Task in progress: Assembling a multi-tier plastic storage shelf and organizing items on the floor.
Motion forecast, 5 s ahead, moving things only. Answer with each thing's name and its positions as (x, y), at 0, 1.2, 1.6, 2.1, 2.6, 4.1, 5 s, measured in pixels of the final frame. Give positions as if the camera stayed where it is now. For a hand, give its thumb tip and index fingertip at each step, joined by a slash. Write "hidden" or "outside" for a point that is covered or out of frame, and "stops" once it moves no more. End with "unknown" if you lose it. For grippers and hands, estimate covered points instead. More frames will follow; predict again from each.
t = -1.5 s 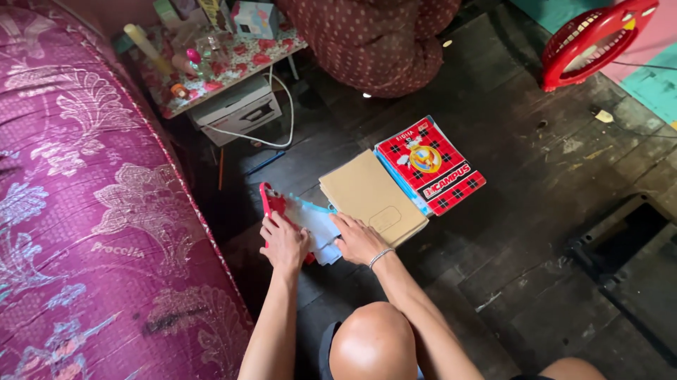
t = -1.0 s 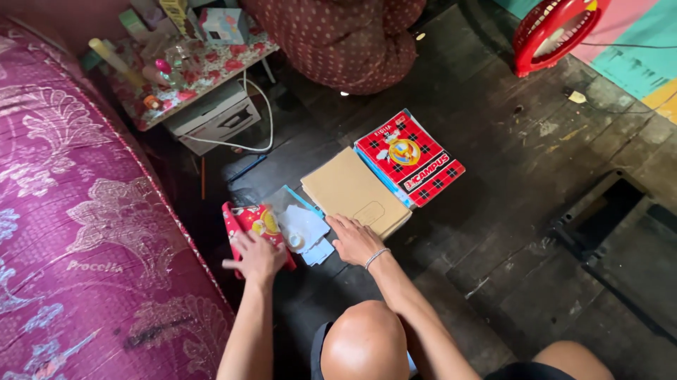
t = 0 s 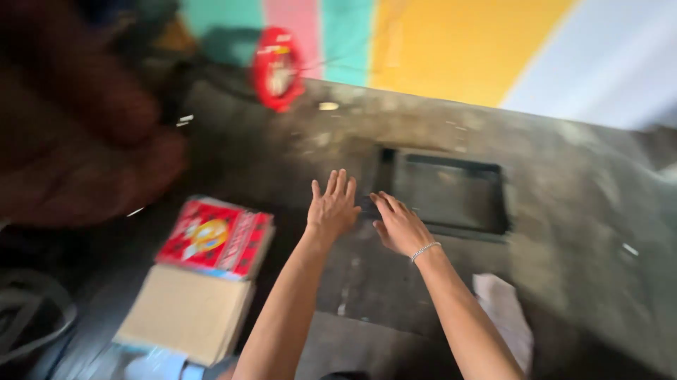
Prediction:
small black plastic clip: hidden hidden hidden hidden outside outside (633, 379)
left hand: (357, 211)/(350, 178) outside outside outside outside outside (615, 371)/outside
right hand: (378, 224)/(375, 195) outside outside outside outside outside outside

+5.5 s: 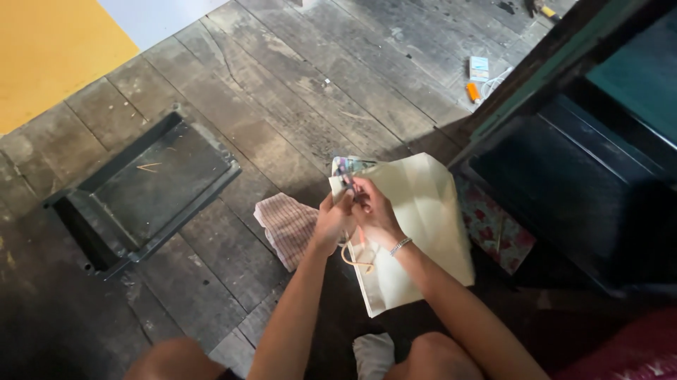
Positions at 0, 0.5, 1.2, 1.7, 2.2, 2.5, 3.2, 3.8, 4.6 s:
pastel patterned booklet: (351, 168) (310, 155) (18, 200) outside outside outside outside outside outside
cream paper bag: (413, 232) (350, 218) (159, 247) outside outside outside outside outside outside
small black plastic clip: (344, 179) (316, 181) (124, 204) outside outside outside outside stops
orange pencil: (360, 227) (285, 213) (142, 186) outside outside outside outside hidden hidden
left hand: (349, 194)/(356, 188) (323, 191)/(324, 182) (146, 215)/(141, 205) outside outside outside outside outside outside
right hand: (353, 203)/(351, 180) (333, 201)/(324, 178) (172, 190)/(155, 177) (4, 326)/outside outside outside outside outside outside

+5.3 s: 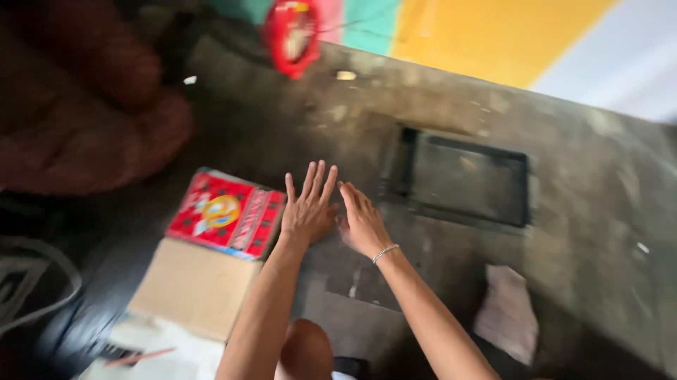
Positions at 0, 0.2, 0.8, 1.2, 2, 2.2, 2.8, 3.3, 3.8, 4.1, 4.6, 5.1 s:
rose-patterned sheet: hidden hidden outside outside outside outside outside outside outside outside (568, 327) (467, 250)
gold pen: hidden hidden hidden hidden hidden hidden outside outside outside outside (555, 304) (458, 223)
left hand: (337, 209)/(333, 170) (397, 207)/(399, 167) (564, 300)/(583, 260) outside outside outside outside outside outside (625, 374)/(609, 368) (565, 295)/(556, 297) (463, 211)/(452, 211)
right hand: (340, 220)/(344, 185) (398, 220)/(409, 183) (578, 305)/(608, 274) outside outside outside outside outside outside outside (561, 307)/(567, 314) (460, 228)/(463, 229)

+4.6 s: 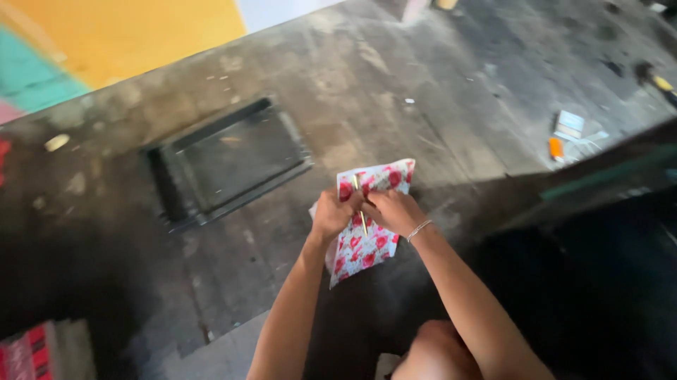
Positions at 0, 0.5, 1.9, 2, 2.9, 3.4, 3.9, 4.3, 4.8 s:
rose-patterned sheet: (370, 220) (241, 229) outside outside outside hidden hidden hidden hidden
gold pen: (361, 206) (226, 209) outside outside hidden hidden hidden hidden hidden
left hand: (360, 195)/(358, 200) (221, 196)/(219, 200) outside outside (142, 275)/(120, 242) (316, 208)/(316, 177) (489, 203)/(516, 153) outside outside
right hand: (361, 207)/(373, 206) (228, 213)/(238, 209) outside outside (152, 289)/(138, 270) (325, 209)/(324, 186) (501, 209)/(517, 182) outside outside

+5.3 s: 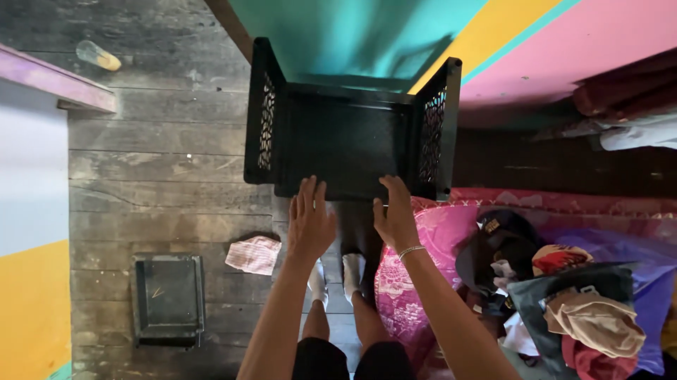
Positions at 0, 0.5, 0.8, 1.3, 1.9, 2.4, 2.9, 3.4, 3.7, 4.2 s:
black lattice side panel: (437, 132) (437, 132) (437, 132) (437, 133) (447, 130) (443, 128) (450, 123) (445, 124) (441, 122) (430, 120)
left hand: (330, 212)/(318, 184) (312, 199)/(295, 178) (323, 185)/(311, 153) (294, 179)/(260, 174) (283, 175)/(279, 185) (282, 165)/(273, 167) (281, 159)/(276, 163) (343, 196)/(334, 181) (372, 201)/(364, 170) (379, 182)/(385, 150)
right hand: (378, 202)/(383, 182) (385, 201)/(390, 185) (378, 188)/(383, 172) (401, 188)/(415, 184) (420, 183)/(425, 175) (413, 176)/(425, 175) (424, 176)/(426, 184) (408, 178)/(432, 168) (473, 158)/(480, 139) (431, 129)/(447, 103)

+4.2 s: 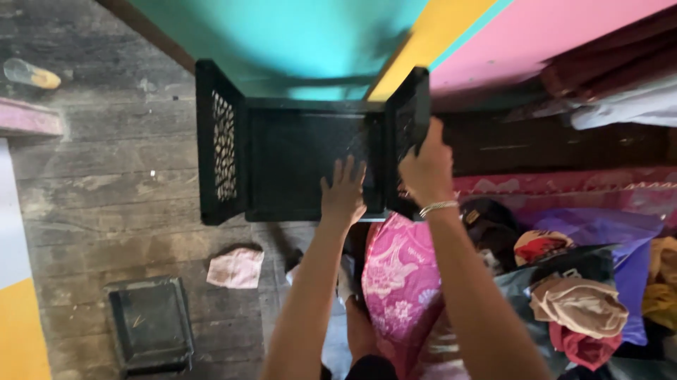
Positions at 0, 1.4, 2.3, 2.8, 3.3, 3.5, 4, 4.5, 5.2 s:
black plastic shelf unit: (315, 156) (310, 148) (311, 159) (299, 164) stops
black lattice side panel: (408, 137) (417, 152) (433, 156) (380, 172) (305, 258) (297, 274) (345, 231) (331, 195) (311, 168)
left hand: (360, 200)/(362, 164) (366, 203)/(360, 165) (365, 157)/(371, 108) (332, 163)/(317, 131) (289, 242)/(292, 242) (283, 259)/(289, 257) (282, 262)/(281, 258) (277, 247)/(258, 228) (255, 222)/(229, 219)
right hand: (411, 147)/(425, 116) (421, 154)/(433, 129) (440, 153)/(450, 127) (386, 170)/(397, 146) (284, 262)/(290, 239) (267, 278)/(282, 249) (354, 209)/(365, 190) (356, 184)/(363, 176) (264, 166)/(268, 157)

